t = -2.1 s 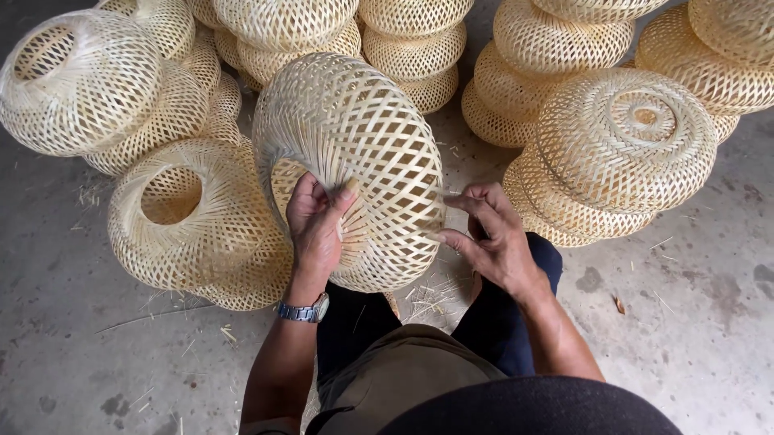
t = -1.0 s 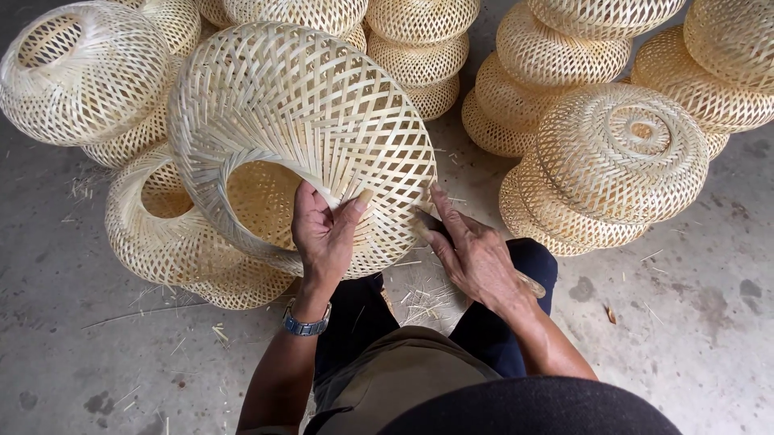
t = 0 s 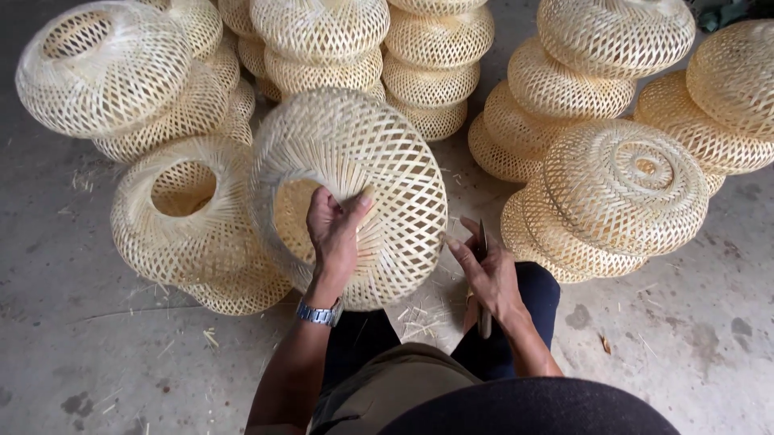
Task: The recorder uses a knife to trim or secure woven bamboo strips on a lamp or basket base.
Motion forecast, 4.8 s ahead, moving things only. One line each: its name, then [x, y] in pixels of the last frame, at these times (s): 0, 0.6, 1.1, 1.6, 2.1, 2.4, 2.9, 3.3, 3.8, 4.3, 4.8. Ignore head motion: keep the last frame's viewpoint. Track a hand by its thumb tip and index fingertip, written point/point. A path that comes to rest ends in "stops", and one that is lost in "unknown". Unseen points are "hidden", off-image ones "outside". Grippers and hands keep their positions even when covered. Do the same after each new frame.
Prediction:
woven bamboo lampshade: [348, 199] [354, 193] [351, 192] [354, 193] [351, 190] [349, 182] [354, 181] [358, 179] [364, 179] [346, 173] [325, 163]
small knife: [484, 275] [467, 253] [469, 251] [472, 249] [476, 236] [500, 238] [501, 241] [496, 244] [486, 248] [492, 263] [483, 253]
left hand: [366, 196]/[352, 187] [373, 220]/[355, 196] [367, 224]/[349, 201] [372, 229]/[353, 203] [379, 230]/[363, 203] [377, 227]/[365, 198] [375, 228]/[363, 195] [376, 225]/[364, 193] [358, 211]/[349, 187] [358, 218]/[344, 195] [357, 225]/[337, 202]
right hand: [453, 242]/[461, 220] [426, 254]/[444, 221] [428, 253]/[444, 223] [430, 253]/[448, 224] [451, 232]/[455, 207] [452, 239]/[453, 205] [454, 249]/[458, 211] [451, 256]/[457, 213] [450, 235]/[458, 218] [448, 239]/[466, 193] [438, 244]/[464, 193]

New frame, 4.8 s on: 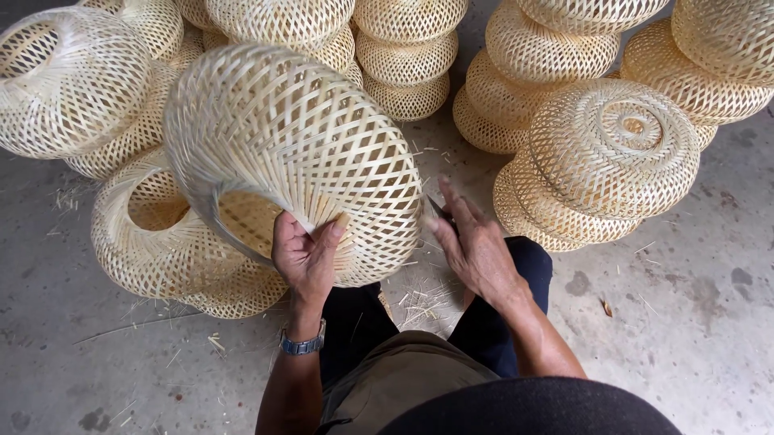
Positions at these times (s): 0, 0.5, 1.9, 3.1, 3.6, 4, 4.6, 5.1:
woven bamboo lampshade: [296, 164] [326, 211] [320, 217] [331, 211] [336, 207] [329, 213] stops
left hand: [337, 225]/[314, 203] [311, 258]/[327, 227] [334, 211]/[354, 198] [328, 232]/[362, 209] [317, 215]/[350, 185] [314, 220]/[340, 190] [315, 225]/[332, 192] [318, 226]/[352, 197]
right hand: [422, 235]/[445, 179] [402, 285]/[438, 199] [412, 298]/[438, 204] [416, 286]/[442, 200] stops

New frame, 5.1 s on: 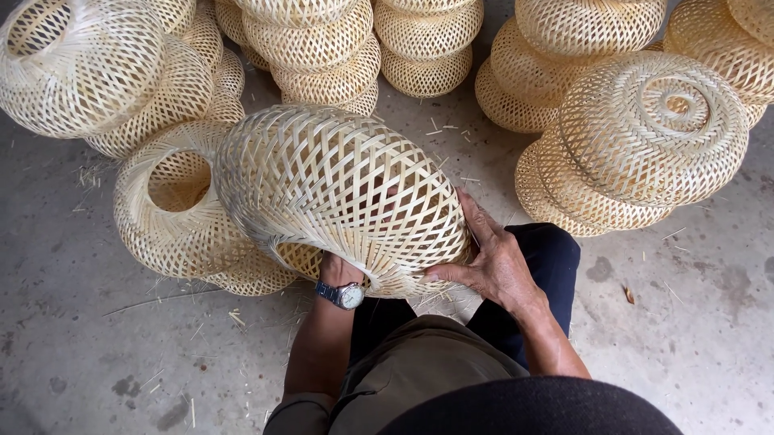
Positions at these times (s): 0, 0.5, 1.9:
left hand: [329, 215]/[364, 184] [327, 230]/[363, 189] [346, 217]/[366, 202]

